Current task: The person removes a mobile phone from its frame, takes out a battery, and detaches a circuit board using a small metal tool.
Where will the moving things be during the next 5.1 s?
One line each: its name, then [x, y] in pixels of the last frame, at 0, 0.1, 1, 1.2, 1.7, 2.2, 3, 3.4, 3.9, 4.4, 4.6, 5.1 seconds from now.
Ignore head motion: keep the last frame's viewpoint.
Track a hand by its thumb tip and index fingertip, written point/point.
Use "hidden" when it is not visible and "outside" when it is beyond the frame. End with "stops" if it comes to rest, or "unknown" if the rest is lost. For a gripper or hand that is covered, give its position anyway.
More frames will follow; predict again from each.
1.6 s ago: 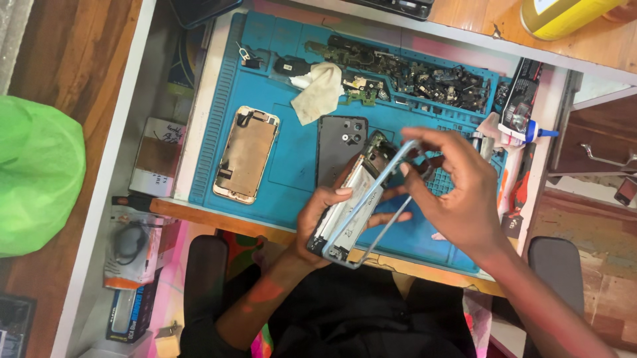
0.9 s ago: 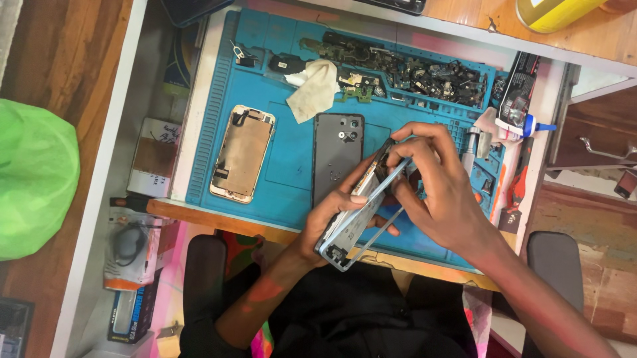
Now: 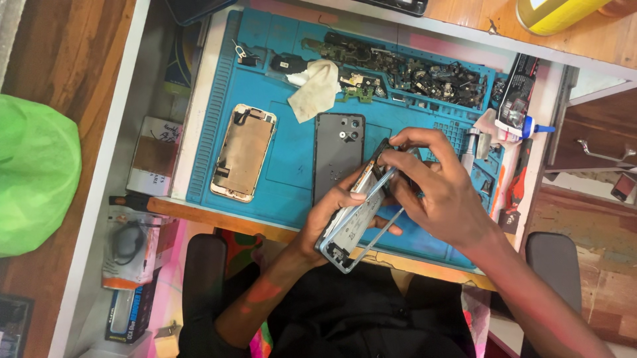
opened phone body with green circuit board: [355, 204] [355, 204] [349, 196] [346, 197] [314, 181] [300, 169] [280, 164] [279, 164] [280, 163] [280, 162] [283, 163] [288, 164]
light blue phone frame: [366, 214] [366, 214] [398, 230] [388, 225] [366, 194] [343, 175] [333, 174] [333, 172] [332, 171] [338, 169] [341, 157] [341, 157]
black motherboard cover: hidden hidden [401, 143] [405, 144] [414, 169] [386, 212] [378, 210] [376, 210] [376, 208] [386, 200] [388, 194] [389, 190]
silver Vivo battery: [351, 217] [351, 217] [346, 207] [343, 206] [312, 191] [301, 180] [282, 175] [282, 174] [282, 174] [284, 173] [286, 174] [290, 176]
left hand: [357, 193]/[392, 160] [357, 192]/[392, 162] [371, 219]/[366, 136] [364, 214]/[358, 134] [321, 199]/[317, 112] [307, 177]/[295, 107] [283, 167]/[280, 121] [284, 168]/[278, 118] [284, 170]/[279, 117] [284, 170]/[275, 114] [287, 171]/[277, 114] [295, 174]/[278, 111]
right hand: [394, 176]/[385, 157] [393, 178]/[386, 156] [392, 178]/[402, 145] [405, 176]/[401, 148] [431, 143]/[411, 149] [370, 204]/[376, 207] [359, 204]/[367, 203] [356, 210]/[364, 204] [358, 205]/[365, 199] [391, 187]/[387, 180] [394, 189]/[391, 178] [372, 195]/[381, 182]

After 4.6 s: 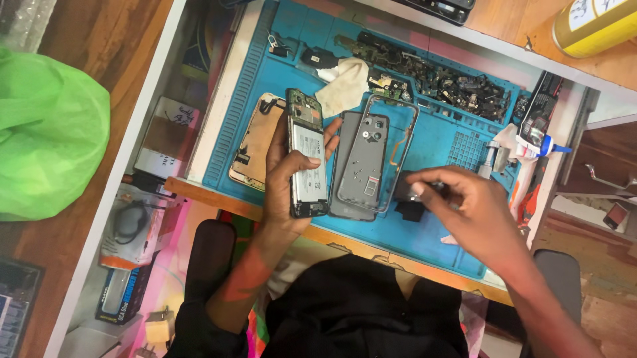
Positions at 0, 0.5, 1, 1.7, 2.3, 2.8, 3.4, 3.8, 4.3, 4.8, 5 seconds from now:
opened phone body with green circuit board: [308, 154] [311, 156] [311, 155] [308, 156] [301, 157] [297, 156] [298, 157] [298, 157] [387, 194] [418, 185] [432, 186]
light blue phone frame: [378, 154] [378, 154] [378, 154] [368, 156] [362, 169] [351, 166] stops
black motherboard cover: [416, 194] [417, 190] [422, 183] [403, 183] [403, 183] [397, 144] [356, 129] [357, 129] [367, 128] stops
silver Vivo battery: [310, 165] [312, 168] [312, 167] [308, 168] [300, 171] [297, 168] [298, 168] [298, 169] [386, 208] [422, 203] [432, 201]
left hand: [312, 162]/[306, 104] [318, 166]/[305, 102] [316, 163]/[305, 101] [313, 165]/[304, 101] [306, 167]/[302, 103] [302, 164]/[298, 103] [303, 165]/[300, 105] [299, 167]/[299, 102] [384, 214]/[357, 120] [425, 175]/[434, 160] [431, 181]/[447, 163]
right hand: [415, 191]/[411, 180] [391, 194]/[401, 183] [422, 157]/[421, 156] [396, 157]/[401, 161] [387, 160]/[393, 164] [413, 146]/[402, 133] [375, 118]/[364, 105] [382, 133]/[380, 118] [394, 233]/[381, 212] [426, 226]/[417, 217] [434, 225]/[424, 219]

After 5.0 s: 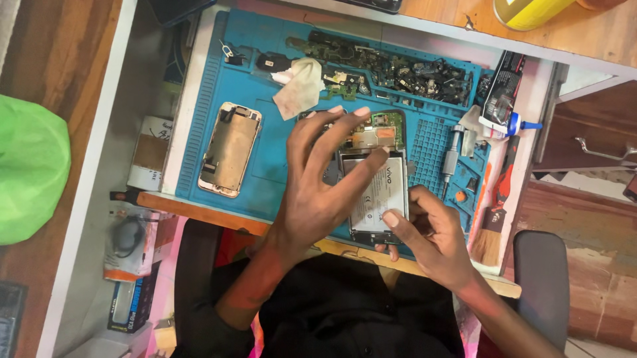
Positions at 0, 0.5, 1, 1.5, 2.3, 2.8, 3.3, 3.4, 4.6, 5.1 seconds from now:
opened phone body with green circuit board: [379, 179] [381, 181] [381, 181] [384, 180] [371, 189] [377, 199] hidden hidden hidden hidden
silver Vivo battery: [381, 194] [382, 195] [384, 197] [388, 197] [367, 202] [375, 219] hidden hidden hidden hidden
left hand: [372, 175]/[379, 156] [381, 172]/[390, 154] [373, 170]/[392, 147] [385, 162]/[388, 151] [408, 202]/[385, 146] [404, 198]/[397, 167] [424, 302]/[396, 238] [419, 292]/[392, 231] [432, 328]/[398, 259] [431, 300]/[397, 240]
right hand: [390, 218]/[385, 213] [391, 217]/[387, 215] [388, 221]/[386, 215] [387, 221]/[386, 215] [384, 234]/[386, 218] [393, 249]/[387, 229] [426, 290]/[425, 261] [428, 284]/[427, 255] [444, 256]/[439, 228] [453, 251]/[445, 223]

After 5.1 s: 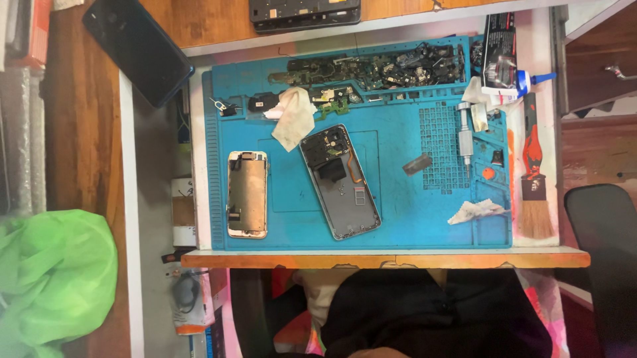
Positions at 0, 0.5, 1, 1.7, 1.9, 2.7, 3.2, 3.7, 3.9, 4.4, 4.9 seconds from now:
opened phone body with green circuit board: hidden [438, 234] [392, 203] [402, 202] [399, 205] [378, 190] [349, 180] [332, 194] [329, 198] [317, 193] [316, 196]
silver Vivo battery: hidden [459, 242] [399, 216] [415, 219] [412, 220] [385, 203] [356, 193] [339, 206] [336, 210] [326, 203] [325, 207]
small flat metal pry blade: [417, 164] [417, 164] [417, 164] hidden hidden hidden hidden [406, 171] [409, 162] [380, 172] [361, 184]
left hand: [418, 347]/[379, 275] [403, 250]/[346, 210] [366, 190]/[361, 182] [403, 202]/[326, 174] [409, 205]/[344, 153] [317, 164]/[357, 106] [286, 152]/[331, 102] [274, 174]/[314, 124] [270, 176]/[311, 125] [259, 183]/[294, 126] [256, 194]/[296, 130]
right hand: [474, 242]/[460, 210] [496, 226]/[476, 205] [427, 218]/[419, 195] [457, 219]/[441, 194] [453, 216]/[435, 198] [417, 227]/[420, 193] [529, 113]/[528, 102] [434, 167]/[431, 149] [424, 174]/[406, 151] [387, 182]/[383, 163] [368, 197]/[369, 178]

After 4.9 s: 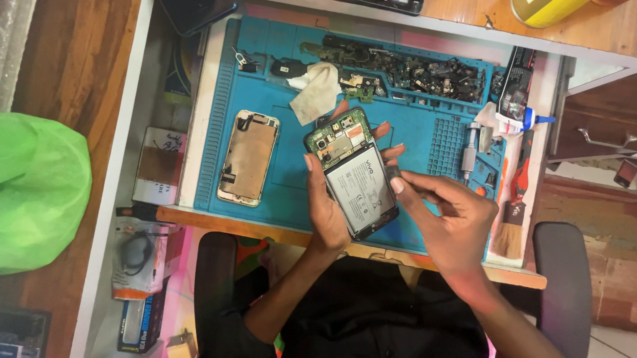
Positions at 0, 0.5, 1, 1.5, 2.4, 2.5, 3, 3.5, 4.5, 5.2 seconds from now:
silver Vivo battery: [359, 187] [360, 188] [362, 188] [355, 181] [356, 185] [357, 183] [366, 195] [367, 192] [367, 189] [373, 203]
small flat metal pry blade: [393, 174] [389, 175] [381, 174] [352, 203] [348, 209] [349, 207] [407, 179] [402, 182] [393, 176] [405, 190]
left hand: [299, 156]/[345, 108] [301, 158]/[344, 109] [316, 165]/[350, 112] [299, 156]/[337, 113] [296, 157]/[345, 114] [295, 155]/[346, 116] [309, 153]/[365, 118] [310, 146]/[360, 118] [311, 158]/[361, 116] [311, 157]/[357, 124]
right hand: [399, 187]/[401, 170] [395, 184]/[402, 176] [389, 187]/[392, 179] [360, 215]/[365, 197] [356, 222]/[358, 206] [356, 220]/[360, 202] [415, 189]/[424, 172] [409, 194]/[414, 174] [397, 191]/[404, 180] [410, 201]/[414, 187]

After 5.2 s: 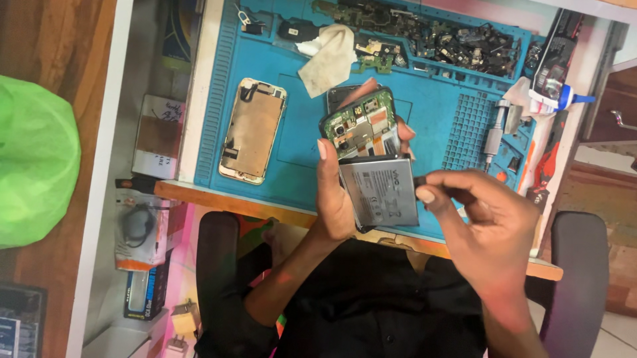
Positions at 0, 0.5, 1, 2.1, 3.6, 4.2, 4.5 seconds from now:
opened phone body with green circuit board: [366, 151] [371, 159] [368, 165] [388, 183] [387, 181] [395, 181] [393, 182]
silver Vivo battery: [381, 193] [385, 203] [481, 167] [443, 159] stops
small flat metal pry blade: [420, 182] hidden hidden [469, 133] [436, 140] [429, 143] [430, 142]
left hand: [313, 140]/[369, 101] [319, 135]/[373, 95] [314, 125]/[371, 94] [341, 135]/[408, 116] [347, 138]/[406, 117] [371, 171]/[409, 129] [364, 172]/[407, 130]
right hand: [423, 193]/[429, 177] [406, 217]/[414, 196] [501, 185]/[505, 167] [474, 135]/[484, 121] [445, 147]/[455, 139] [425, 153]/[438, 158] [427, 157]/[438, 158]

